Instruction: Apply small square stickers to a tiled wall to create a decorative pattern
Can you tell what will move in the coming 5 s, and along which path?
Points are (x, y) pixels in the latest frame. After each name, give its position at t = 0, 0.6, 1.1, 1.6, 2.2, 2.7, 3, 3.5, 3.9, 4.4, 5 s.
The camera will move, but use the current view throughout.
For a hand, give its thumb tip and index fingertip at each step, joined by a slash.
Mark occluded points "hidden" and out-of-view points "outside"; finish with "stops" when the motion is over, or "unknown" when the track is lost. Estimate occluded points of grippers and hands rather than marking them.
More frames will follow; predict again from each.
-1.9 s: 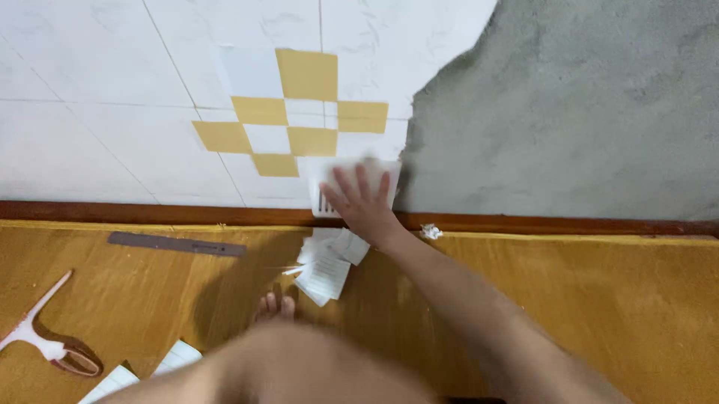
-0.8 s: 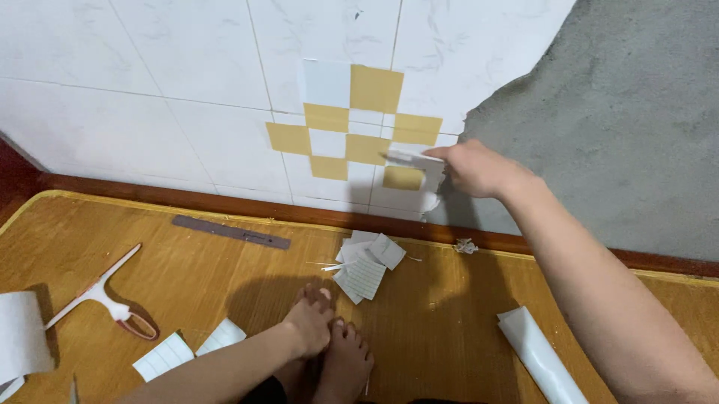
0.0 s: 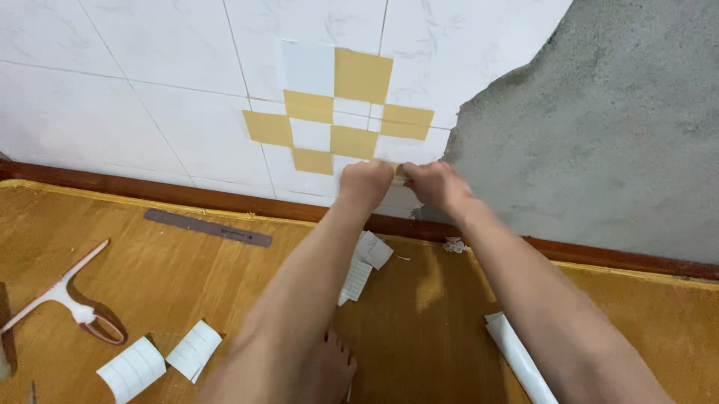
white slotted plastic scraper: (398, 175) (402, 151) (409, 171) (400, 168) (408, 165) (411, 173) (408, 158) (406, 164) (401, 169) (394, 174) (395, 163)
left hand: (380, 171)/(384, 166) (382, 145)/(383, 152) (381, 158)/(386, 160) (372, 151)/(378, 155) (375, 150)/(382, 154) (380, 148)/(386, 150) (377, 144)/(385, 138) (375, 139)/(385, 145) (369, 150)/(377, 149) (365, 156)/(369, 162) (365, 147)/(372, 146)
right hand: (413, 182)/(414, 176) (418, 163)/(417, 159) (426, 180)/(429, 176) (417, 167)/(422, 164) (427, 165)/(430, 161) (429, 166)/(433, 163) (430, 156)/(435, 153) (427, 163)/(428, 157) (421, 166)/(423, 161) (414, 172)/(417, 170) (417, 159)/(423, 158)

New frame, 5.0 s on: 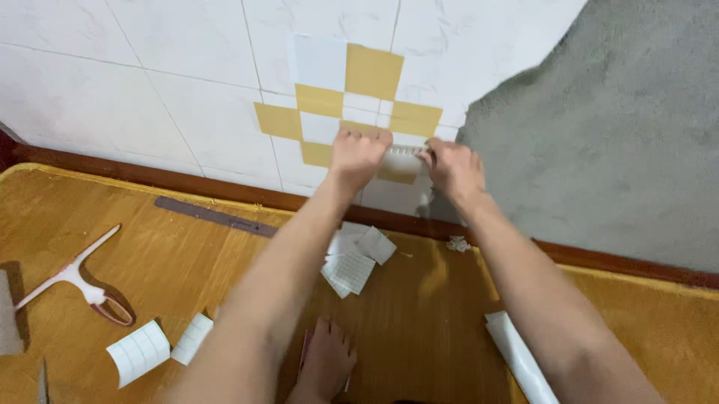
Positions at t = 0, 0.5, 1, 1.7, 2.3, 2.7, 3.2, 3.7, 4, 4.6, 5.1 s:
white slotted plastic scraper: (402, 157) (405, 146) (363, 79) (354, 120) outside outside (53, 307) (37, 316) stops
white square sticker with grid backing: (139, 352) (139, 352) (139, 352) (139, 352) (139, 352) (139, 352) (139, 352) (148, 361) (140, 371) (115, 302) (67, 297)
left hand: (373, 140)/(380, 140) (374, 134)/(378, 135) (352, 93)/(360, 73) (333, 135)/(349, 117) (147, 240)/(166, 213) (152, 220)/(175, 198) (142, 300)/(161, 279) (163, 366)/(133, 334) (145, 371)/(135, 348) (158, 304)/(164, 296) (104, 285)/(72, 249)
right hand: (425, 154)/(431, 153) (426, 146)/(433, 145) (392, 107)/(375, 68) (374, 163)/(363, 114) (411, 197)/(427, 174) (398, 186)/(403, 172) (358, 274)/(356, 270) (248, 360)/(255, 345) (261, 365)/(269, 350) (175, 247)/(187, 208) (150, 269)/(181, 242)

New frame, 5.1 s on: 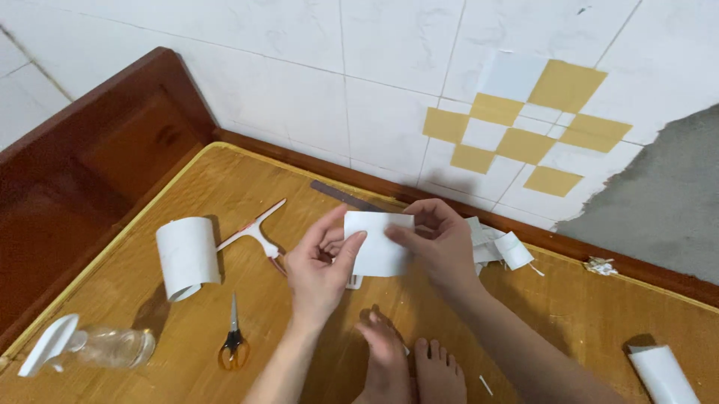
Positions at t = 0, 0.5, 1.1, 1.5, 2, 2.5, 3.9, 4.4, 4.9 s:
white square sticker with grid backing: (379, 244) (355, 273) (314, 301) (271, 275) (252, 249) (252, 237) (270, 254) (263, 264) (267, 268)
scissors with orange and black handles: (234, 336) (234, 336) (234, 336) (238, 326) (242, 316) (255, 306) (257, 304) (252, 310) (258, 308)
left hand: (361, 241)/(343, 208) (332, 264)/(324, 247) (283, 319)/(287, 319) (242, 326)/(234, 317) (230, 343)/(230, 319) (243, 327)/(246, 306) (260, 324)/(254, 299) (252, 325)/(246, 306) (261, 323)/(257, 308)
right hand: (386, 235)/(406, 217) (383, 261)/(391, 236) (360, 282)/(334, 273) (291, 295)/(278, 275) (259, 258)/(268, 240) (257, 253)/(264, 231) (271, 272)/(278, 249) (260, 280)/(271, 268) (265, 284)/(274, 271)

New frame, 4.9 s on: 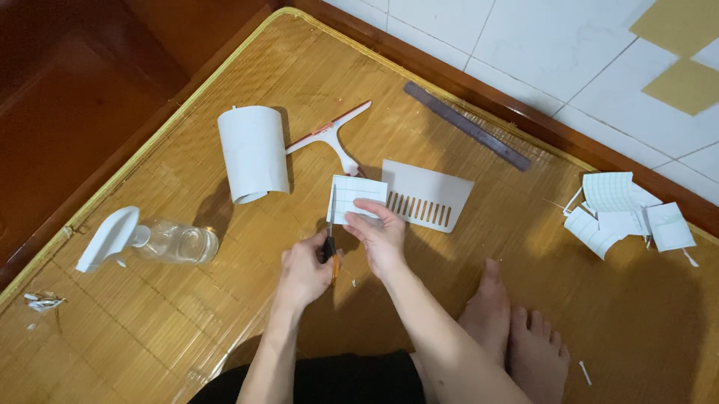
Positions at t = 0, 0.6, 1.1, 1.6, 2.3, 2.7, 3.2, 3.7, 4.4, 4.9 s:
white square sticker with grid backing: (358, 201) (360, 203) (350, 207) (346, 214) (347, 213) (347, 192) (356, 161) (344, 209) (346, 211) (349, 229)
scissors with orange and black handles: (330, 236) (333, 235) (325, 234) (324, 232) (325, 230) (309, 220) (318, 223) (314, 219) (275, 213) (299, 226)
left hand: (338, 259)/(331, 237) (346, 253)/(338, 240) (342, 246)/(334, 250) (341, 243)/(331, 247) (339, 239)/(331, 238) (324, 232)/(316, 226) (326, 246)/(314, 232) (312, 252)/(305, 221) (284, 229)/(279, 203) (316, 240)/(298, 218)
right hand: (347, 214)/(357, 199) (349, 218)/(361, 202) (341, 220)/(350, 203) (338, 226)/(345, 208) (339, 227)/(346, 208) (346, 201)/(351, 184) (354, 175)/(392, 145) (357, 217)/(358, 213) (366, 202)/(369, 204) (357, 213)/(356, 217)

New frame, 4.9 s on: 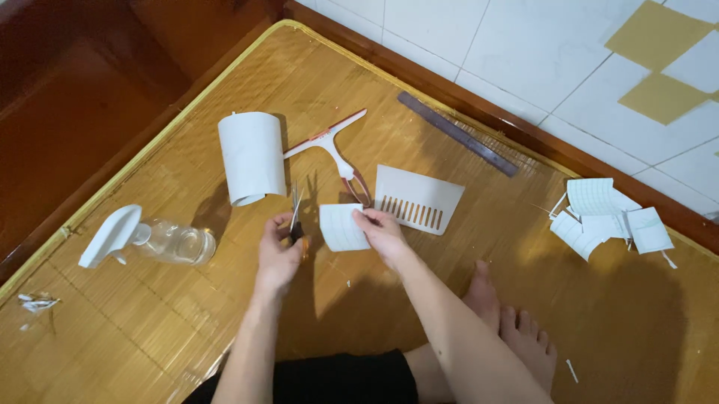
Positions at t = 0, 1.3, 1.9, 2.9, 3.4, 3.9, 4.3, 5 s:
white square sticker with grid backing: (345, 227) (353, 235) (354, 242) (354, 231) (368, 226) (376, 221) stops
scissors with orange and black handles: (295, 222) (314, 210) (325, 210) (308, 217) (324, 226) (342, 250) stops
left hand: (312, 237)/(295, 215) (335, 228)/(308, 196) (346, 234)/(319, 202) (330, 229)/(308, 203) (343, 230)/(324, 216) (341, 267)/(348, 249) stops
right hand: (352, 211)/(352, 216) (390, 196)/(335, 224) (352, 265)/(339, 232) (367, 221)/(361, 205) (358, 232)/(374, 209) (368, 228)/(387, 208) stops

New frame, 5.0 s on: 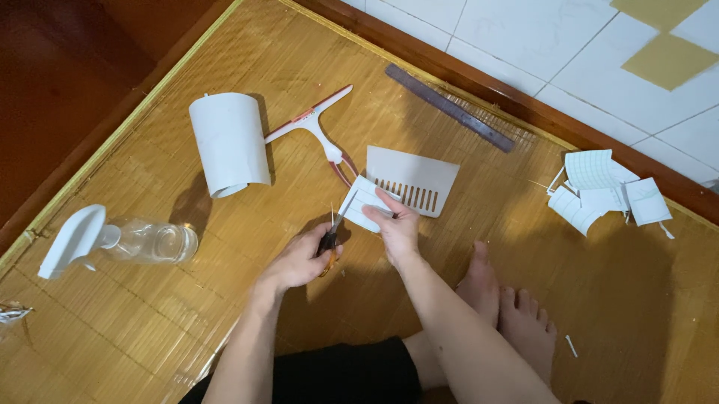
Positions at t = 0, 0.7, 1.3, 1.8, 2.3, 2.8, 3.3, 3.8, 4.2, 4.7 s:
white square sticker with grid backing: (368, 204) (370, 204) (369, 205) (367, 208) (367, 212) (366, 214) (366, 216) (366, 220) (362, 222) (361, 202)
scissors with orange and black handles: (331, 233) (333, 235) (334, 235) (335, 231) (336, 230) (335, 229) (309, 213) (302, 213) (280, 225) (280, 225)
left hand: (331, 259)/(337, 234) (333, 255)/(339, 234) (336, 252)/(343, 233) (337, 253)/(343, 230) (339, 250)/(343, 229) (341, 248)/(344, 225) (318, 238)/(315, 209) (325, 226)/(320, 210) (355, 231)/(350, 229) (345, 206)/(342, 195)
right hand: (358, 212)/(379, 189) (360, 212)/(381, 189) (359, 213)/(378, 190) (356, 216)/(376, 193) (355, 220)/(374, 196) (353, 223)/(371, 198) (360, 221)/(384, 186) (361, 222)/(367, 210) (363, 226)/(365, 212) (370, 210)/(372, 198)

